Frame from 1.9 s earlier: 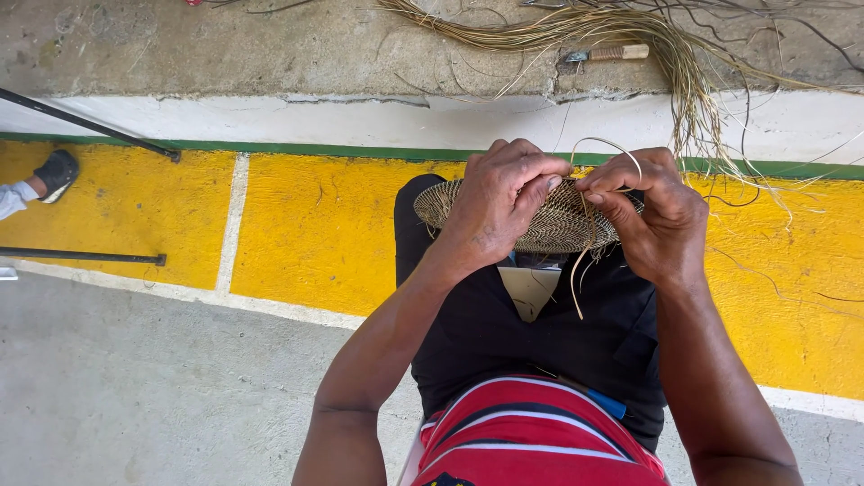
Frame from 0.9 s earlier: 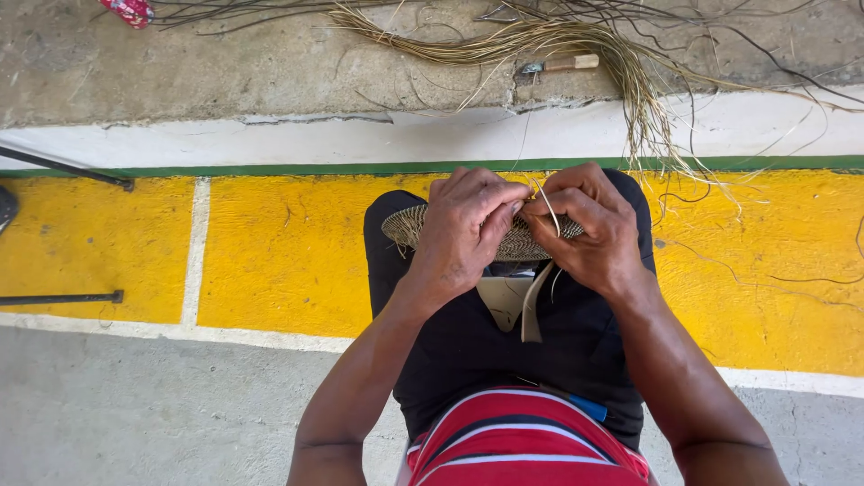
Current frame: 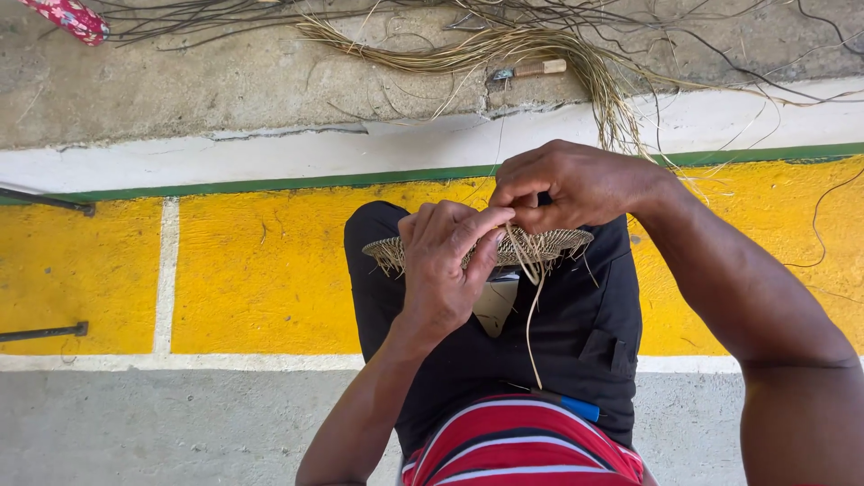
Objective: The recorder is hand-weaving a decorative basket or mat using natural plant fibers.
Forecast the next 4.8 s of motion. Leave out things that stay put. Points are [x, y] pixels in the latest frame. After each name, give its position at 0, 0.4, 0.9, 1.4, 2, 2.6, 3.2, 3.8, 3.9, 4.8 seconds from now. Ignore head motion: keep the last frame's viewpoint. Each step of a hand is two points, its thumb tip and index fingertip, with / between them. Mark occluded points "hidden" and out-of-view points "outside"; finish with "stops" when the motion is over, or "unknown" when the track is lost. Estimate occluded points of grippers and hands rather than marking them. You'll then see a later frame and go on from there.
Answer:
round woven fiber mat: [483, 248] [476, 246] [475, 252] [476, 259] [499, 255] [484, 274] [470, 244] [475, 282] [472, 284] [458, 271]
pale weaving strand: [527, 254] [534, 247] [533, 254] [536, 263] [520, 194] [545, 276] hidden hidden hidden hidden
bunch of dark vine strands: [540, 16] [540, 16] [540, 16] [540, 16] [540, 16] [540, 16] [540, 16] [540, 16] [540, 16] outside
left hand: [500, 238]/[512, 210] [500, 234]/[506, 214] [498, 241]/[501, 225] [504, 251]/[516, 230] [521, 244]/[538, 226] [498, 266]/[517, 250] [437, 143]/[451, 138] [440, 193]/[451, 188] [438, 195]/[449, 188] [428, 188]/[438, 183]
right hand: [515, 220]/[498, 216] [526, 220]/[518, 195] [518, 229]/[522, 221] [507, 216]/[505, 211] [491, 51]/[496, 68] [634, 100]/[605, 100] [589, 249]/[577, 252] [599, 232]/[594, 235] [614, 183]/[608, 186] outside

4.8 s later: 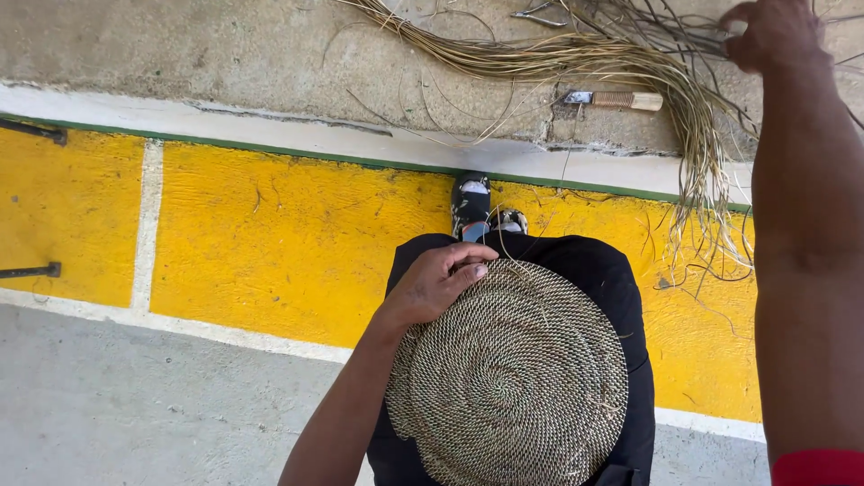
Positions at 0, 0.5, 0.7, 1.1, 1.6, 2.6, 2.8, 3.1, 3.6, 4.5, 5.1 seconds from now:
round woven fiber mat: [506, 378] [500, 372] [498, 367] [503, 365] [507, 370] [505, 371] [505, 370] [506, 370] [503, 371] [512, 375] [507, 359]
bunch of dark vine strands: [661, 27] [678, 26] [677, 25] [643, 21] [649, 30] [632, 42] [623, 39] [596, 56] [604, 53] [593, 32] [584, 14]
left hand: [484, 270]/[493, 257] [482, 265]/[487, 253] [482, 262]/[485, 251] [482, 268]/[487, 254] [480, 270]/[487, 257] [480, 269]/[486, 255] [479, 268]/[485, 256] [478, 267]/[484, 255] [476, 270]/[481, 257] [483, 274]/[488, 260] [508, 156]/[508, 159]
right hand: [733, 41]/[726, 18] [769, 7]/[776, 18] [756, 26]/[773, 17] [753, 40]/[756, 16] [770, 15]/[767, 21] [725, 69]/[734, 59] [713, 81]/[712, 81] [686, 119]/[682, 124] [698, 107]/[692, 102] unknown

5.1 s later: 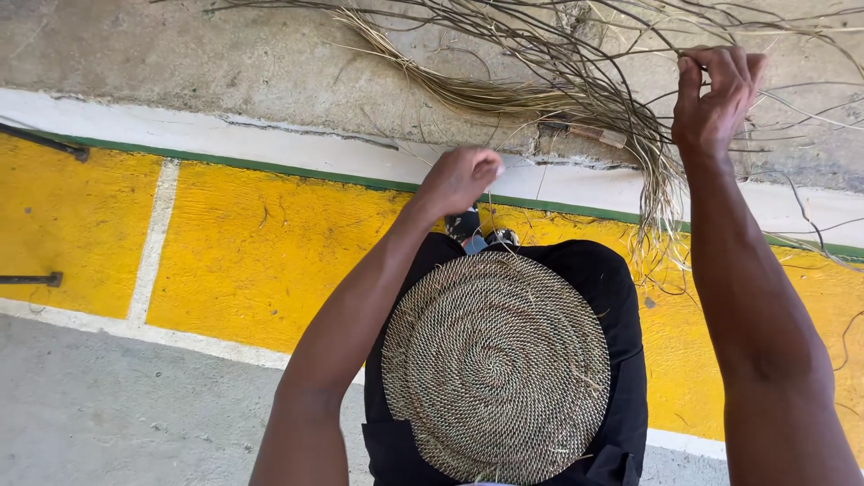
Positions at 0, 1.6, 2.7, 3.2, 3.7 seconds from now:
bunch of dark vine strands: [567, 47] [530, 58] [562, 52] stops
left hand: [498, 170]/[498, 173] [512, 86]/[510, 90] [499, 37]/[494, 53] [493, 44]/[495, 57] [487, 54]/[488, 65]
right hand: [691, 67]/[686, 70] [662, 86]/[659, 87] unknown

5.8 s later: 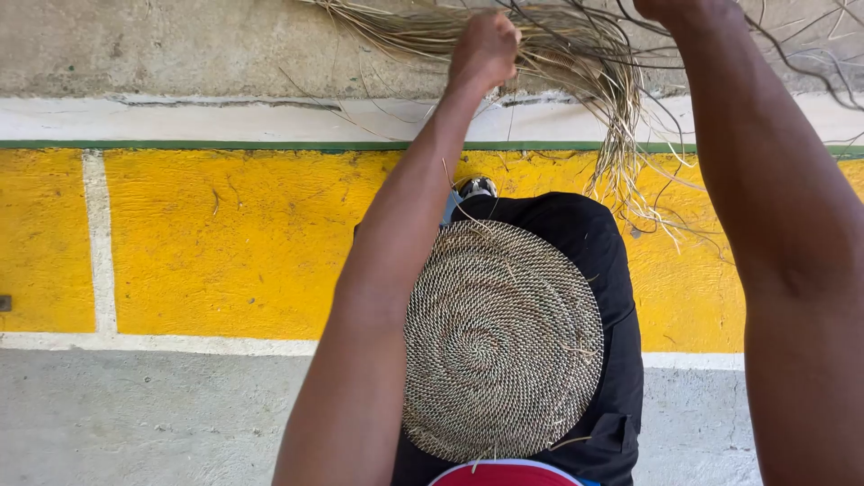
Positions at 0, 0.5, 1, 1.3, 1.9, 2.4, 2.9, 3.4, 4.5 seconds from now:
bunch of dark vine strands: [567, 24] [591, 15] outside [616, 4] outside outside outside outside outside
left hand: [510, 24]/[512, 30] [528, 15]/[535, 19] [516, 1]/[524, 10] outside/[520, 3] outside/[475, 15] outside outside [629, 80]/[618, 84] outside

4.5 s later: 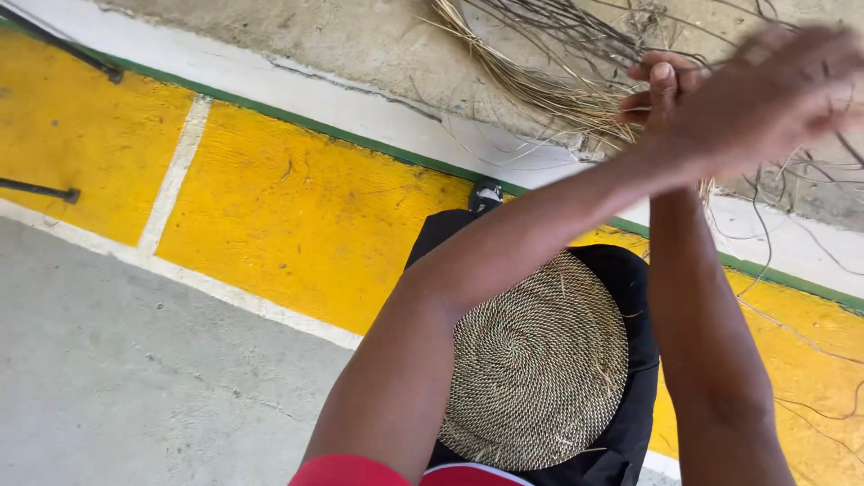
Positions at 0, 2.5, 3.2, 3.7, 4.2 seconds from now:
bunch of dark vine strands: [587, 30] [763, 76] [763, 76] [763, 76] [730, 26]
single long dark vine strand: hidden outside outside [811, 155] [756, 121]
left hand: [844, 112]/[855, 78] [538, 85]/[535, 88] [526, 85]/[521, 89] [559, 54]/[554, 60] [662, 90]/[669, 73]
right hand: [655, 65]/[649, 51] outside [822, 161]/[825, 155] unknown

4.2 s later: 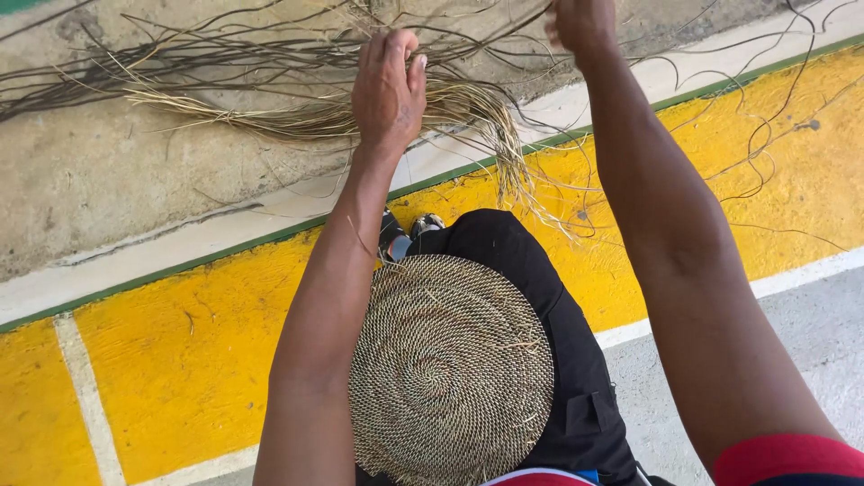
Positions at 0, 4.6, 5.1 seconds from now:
bunch of dark vine strands: [324, 57] [408, 159] [408, 159]
single long dark vine strand: [527, 22] [378, 308] [391, 287]
left hand: [419, 59]/[411, 43] [339, 357]/[343, 340] unknown
right hand: outside/[554, 3] [619, 133]/[589, 112] [663, 86]/[652, 92]

